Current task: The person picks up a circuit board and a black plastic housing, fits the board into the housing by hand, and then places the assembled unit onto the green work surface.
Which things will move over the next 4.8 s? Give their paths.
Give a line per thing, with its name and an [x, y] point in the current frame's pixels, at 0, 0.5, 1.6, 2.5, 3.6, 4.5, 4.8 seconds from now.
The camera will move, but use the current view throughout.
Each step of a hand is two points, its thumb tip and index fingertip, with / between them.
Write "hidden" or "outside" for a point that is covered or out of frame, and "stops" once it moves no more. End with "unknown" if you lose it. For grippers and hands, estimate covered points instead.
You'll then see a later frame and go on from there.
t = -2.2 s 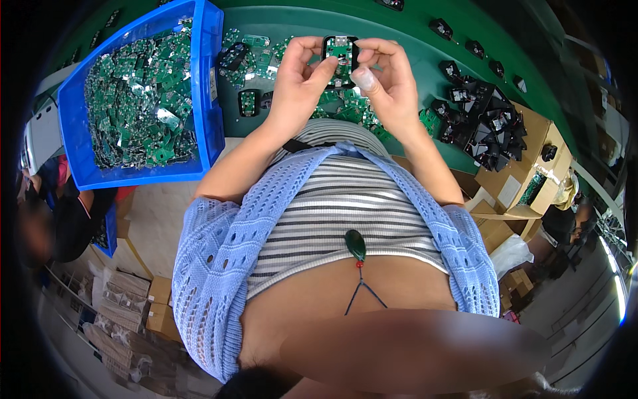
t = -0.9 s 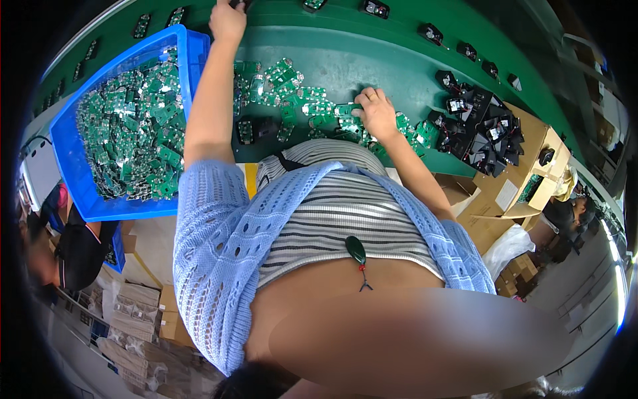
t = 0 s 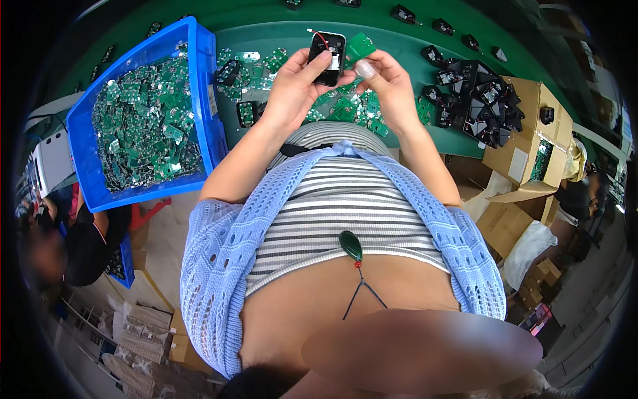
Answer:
black plastic housing: [326, 58] [332, 70] [318, 59] [320, 61] [325, 57] stops
green circuit board: [359, 49] [363, 76] [346, 49] [339, 52] [344, 49] stops
left hand: [327, 52]/[334, 50] [329, 57]/[342, 54] [328, 51]/[315, 46] [332, 61]/[331, 39] [337, 62]/[326, 33] [339, 65]/[324, 35] [343, 64]/[327, 36]
right hand: [362, 61]/[359, 54] [373, 68]/[366, 56] [365, 66]/[359, 67] [355, 64]/[359, 58] [354, 71]/[361, 66] stops

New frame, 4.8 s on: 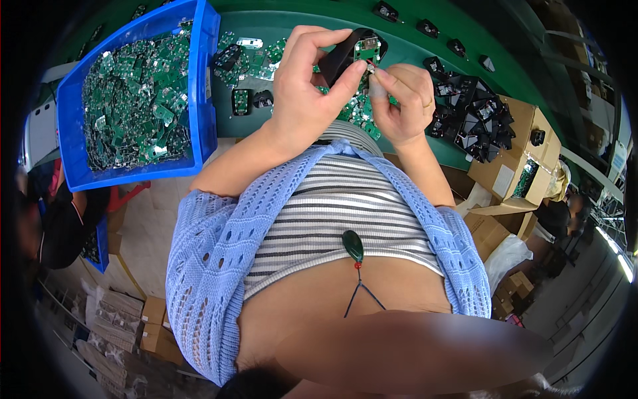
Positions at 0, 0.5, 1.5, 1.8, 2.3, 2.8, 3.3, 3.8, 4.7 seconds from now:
right hand: [368, 71]/[381, 68] [373, 73]/[384, 71] [373, 72]/[378, 63] [371, 70]/[379, 62] [378, 69]/[397, 43] [374, 79]/[400, 55] [373, 74]/[383, 66] [378, 79]/[386, 69] [371, 70]/[392, 44]

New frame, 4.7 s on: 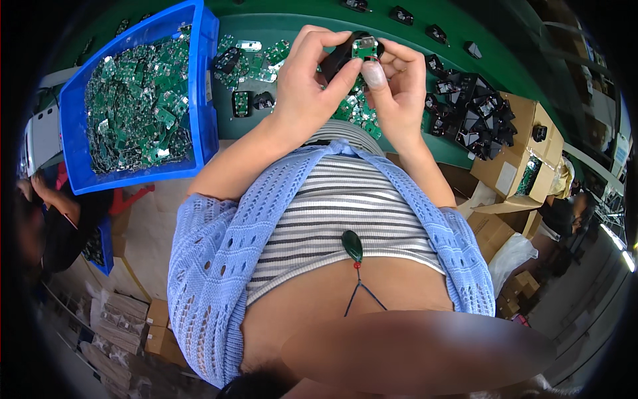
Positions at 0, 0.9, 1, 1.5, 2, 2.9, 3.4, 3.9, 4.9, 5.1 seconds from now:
black plastic housing: [344, 57] [343, 63] [352, 64] [340, 57] [278, 36] hidden hidden hidden hidden hidden
green circuit board: [365, 51] [354, 64] [353, 65] [339, 58] [279, 36] hidden hidden hidden hidden hidden
black plastic housing: hidden hidden hidden hidden outside [318, 83] [311, 81] [326, 79] [339, 74] [347, 80]
green circuit board: hidden hidden hidden hidden hidden hidden [346, 87] [341, 75] [368, 57] [367, 50]
left hand: [351, 60]/[346, 34] [336, 58]/[339, 52] [340, 61]/[341, 53] [330, 53]/[332, 46] [278, 28]/[276, 26] [317, 67]/[323, 77] [306, 76]/[314, 77] [325, 72]/[335, 69] [334, 71]/[347, 60] [341, 75]/[347, 57]
right hand: [365, 67]/[385, 40] [357, 72]/[362, 66] [359, 68]/[365, 64] [349, 65]/[346, 55] outside [329, 80]/[324, 68] [347, 91]/[354, 80] [362, 81]/[376, 62] [372, 65]/[371, 47] [370, 70]/[367, 60]

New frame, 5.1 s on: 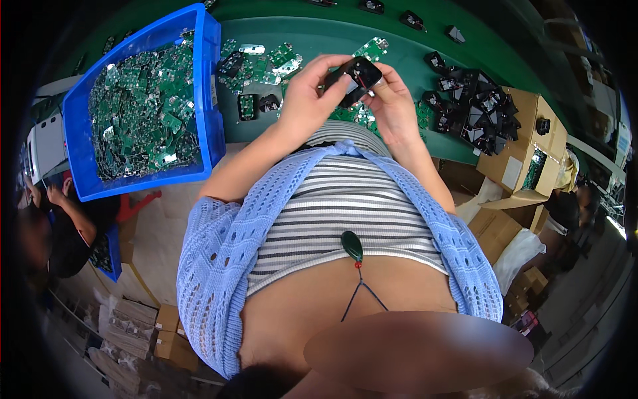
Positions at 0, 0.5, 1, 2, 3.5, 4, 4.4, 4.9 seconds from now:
black plastic housing: [353, 81] [337, 44] [340, 55] [339, 64] [326, 61] [326, 61] [325, 62] [329, 56]
green circuit board: [371, 51] [381, 59] [361, 57] [351, 46] stops
left hand: [346, 76]/[351, 59] [334, 44]/[333, 25] [340, 51]/[339, 32] [348, 65]/[356, 51] [353, 65]/[349, 50] [347, 58]/[346, 26] [345, 58]/[352, 25] [346, 53]/[351, 20]
right hand: [375, 71]/[371, 61] [382, 81]/[373, 62] [370, 66]/[382, 59] [369, 70]/[374, 64] [364, 64]/[367, 53] [368, 68]/[367, 56] [373, 71]/[366, 59] [364, 73]/[381, 28]

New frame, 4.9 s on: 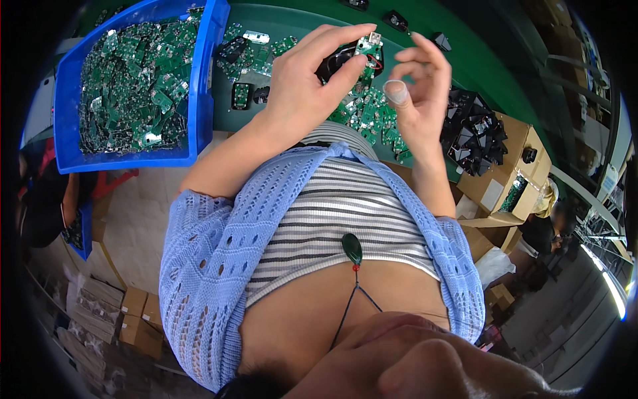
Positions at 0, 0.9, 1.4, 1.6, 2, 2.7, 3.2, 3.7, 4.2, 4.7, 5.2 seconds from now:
black plastic housing: [348, 62] [345, 64] [353, 66] [358, 65] [341, 57] [264, 12] hidden hidden hidden hidden hidden
green circuit board: [369, 52] [343, 65] [346, 70] [360, 68] [342, 55] [265, 11] hidden hidden hidden hidden hidden
black plastic housing: hidden hidden hidden hidden hidden outside [332, 39] [299, 87] [299, 82] [318, 69] [322, 65]
left hand: [361, 60]/[374, 28] [334, 50]/[343, 45] [343, 71]/[343, 48] [345, 67]/[349, 48] [341, 57]/[336, 39] [263, 5]/[259, 5] [331, 20]/[326, 20] [298, 78]/[304, 77] [298, 77]/[304, 78] [317, 60]/[329, 60] [325, 58]/[323, 54]
right hand: [375, 83]/[401, 42] [369, 74]/[381, 56] [356, 79]/[363, 67] [364, 73]/[371, 67] [352, 62]/[353, 53] [297, 0]/outside [346, 57]/[335, 35] [341, 96]/[357, 91] [324, 85]/[331, 71] [344, 84]/[338, 69] [391, 68]/[386, 64]

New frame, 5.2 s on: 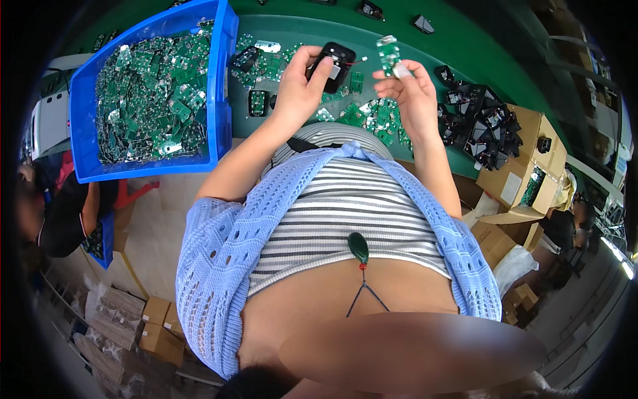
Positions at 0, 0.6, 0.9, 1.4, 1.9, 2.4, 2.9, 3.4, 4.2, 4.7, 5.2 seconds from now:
black plastic housing: [333, 67] [346, 61] [349, 65] [351, 66] [353, 69] [351, 57] stops
green circuit board: [389, 56] [369, 61] [361, 65] [366, 63] [355, 64] [354, 55] [359, 63] [362, 56] stops
left hand: [335, 60]/[333, 56] [347, 54]/[337, 48] [355, 67]/[351, 51] [362, 69]/[354, 40] [360, 67]/[355, 42] [359, 63]/[359, 52] [355, 60]/[360, 39] [355, 59]/[368, 33] [358, 61]/[370, 34] [357, 58]/[363, 35] [354, 59]/[360, 36]
right hand: [399, 65]/[394, 62] [383, 73]/[375, 74] [378, 78]/[382, 67] [383, 70]/[384, 64] [374, 66]/[378, 60] [376, 71]/[378, 62] [382, 71]/[385, 65] [376, 75]/[379, 69] [379, 78]/[382, 69] [368, 80]/[387, 50] [363, 62]/[375, 43]

